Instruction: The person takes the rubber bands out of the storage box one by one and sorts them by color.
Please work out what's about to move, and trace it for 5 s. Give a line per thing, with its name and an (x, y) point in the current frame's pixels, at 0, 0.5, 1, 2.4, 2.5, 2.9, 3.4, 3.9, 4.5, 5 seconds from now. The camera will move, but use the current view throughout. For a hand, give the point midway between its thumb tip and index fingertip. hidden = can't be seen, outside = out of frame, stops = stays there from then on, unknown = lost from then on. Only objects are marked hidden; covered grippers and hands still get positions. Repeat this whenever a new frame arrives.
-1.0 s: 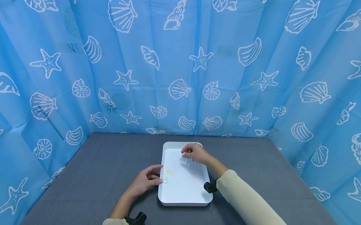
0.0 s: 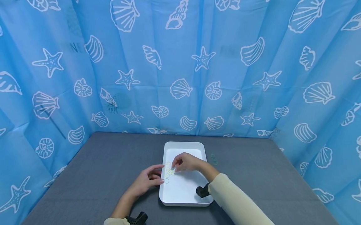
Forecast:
yellow rubber band: (174, 174) (174, 174) (174, 173) (174, 173) (174, 173) (174, 173) (175, 170) (184, 164) (198, 157) (207, 158)
right hand: (178, 169) (177, 172) (178, 172) (177, 173) (177, 173) (177, 172) (180, 169) (188, 163) (202, 156) (213, 156)

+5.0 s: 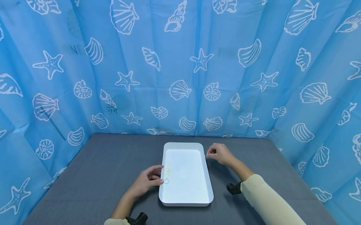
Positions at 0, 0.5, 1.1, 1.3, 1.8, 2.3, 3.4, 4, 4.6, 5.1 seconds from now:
yellow rubber band: (206, 158) (214, 157) (218, 158) (218, 158) (216, 156) (216, 156) hidden hidden (216, 156) (216, 156)
right hand: (211, 156) (219, 157) (222, 157) (222, 157) (221, 156) (221, 155) (207, 148) (193, 148) (182, 153) (176, 158)

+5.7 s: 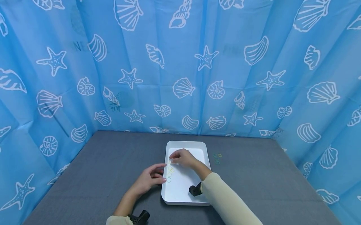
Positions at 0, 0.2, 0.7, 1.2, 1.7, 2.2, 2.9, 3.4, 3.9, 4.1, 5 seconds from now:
yellow rubber band: (171, 162) (171, 162) (170, 163) (170, 163) (171, 162) (174, 156) (184, 144) (194, 142) (203, 148) (207, 150) (217, 161)
right hand: (174, 160) (173, 160) (174, 162) (174, 163) (175, 161) (179, 156) (188, 143) (198, 141) (208, 147) (211, 150) (222, 159)

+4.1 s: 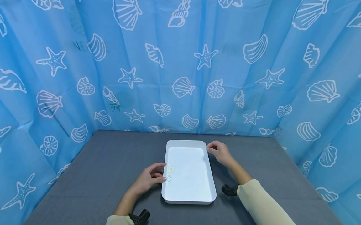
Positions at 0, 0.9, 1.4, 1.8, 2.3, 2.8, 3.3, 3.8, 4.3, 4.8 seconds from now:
yellow rubber band: (206, 149) (217, 160) (220, 160) stops
right hand: (211, 149) (222, 158) (225, 159) (225, 157) (225, 157) (225, 155) (223, 149) (216, 142) (202, 140) (192, 143)

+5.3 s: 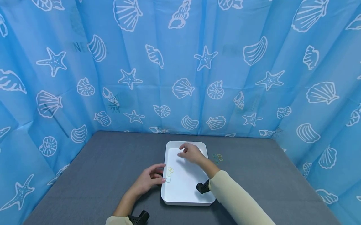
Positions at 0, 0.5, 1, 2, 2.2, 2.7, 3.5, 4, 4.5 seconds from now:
right hand: (182, 152) (175, 161) (175, 168) (176, 170) (175, 170) (176, 170) (173, 167) (174, 168) (176, 165)

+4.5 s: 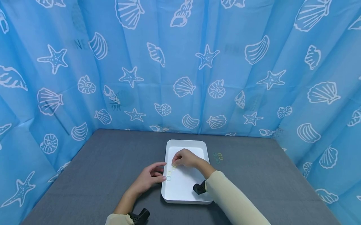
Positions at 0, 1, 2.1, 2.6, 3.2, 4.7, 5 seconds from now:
yellow rubber band: (173, 166) (188, 153) (212, 160) (218, 163) (221, 162) stops
right hand: (177, 164) (192, 152) (217, 159) (223, 162) (225, 161) stops

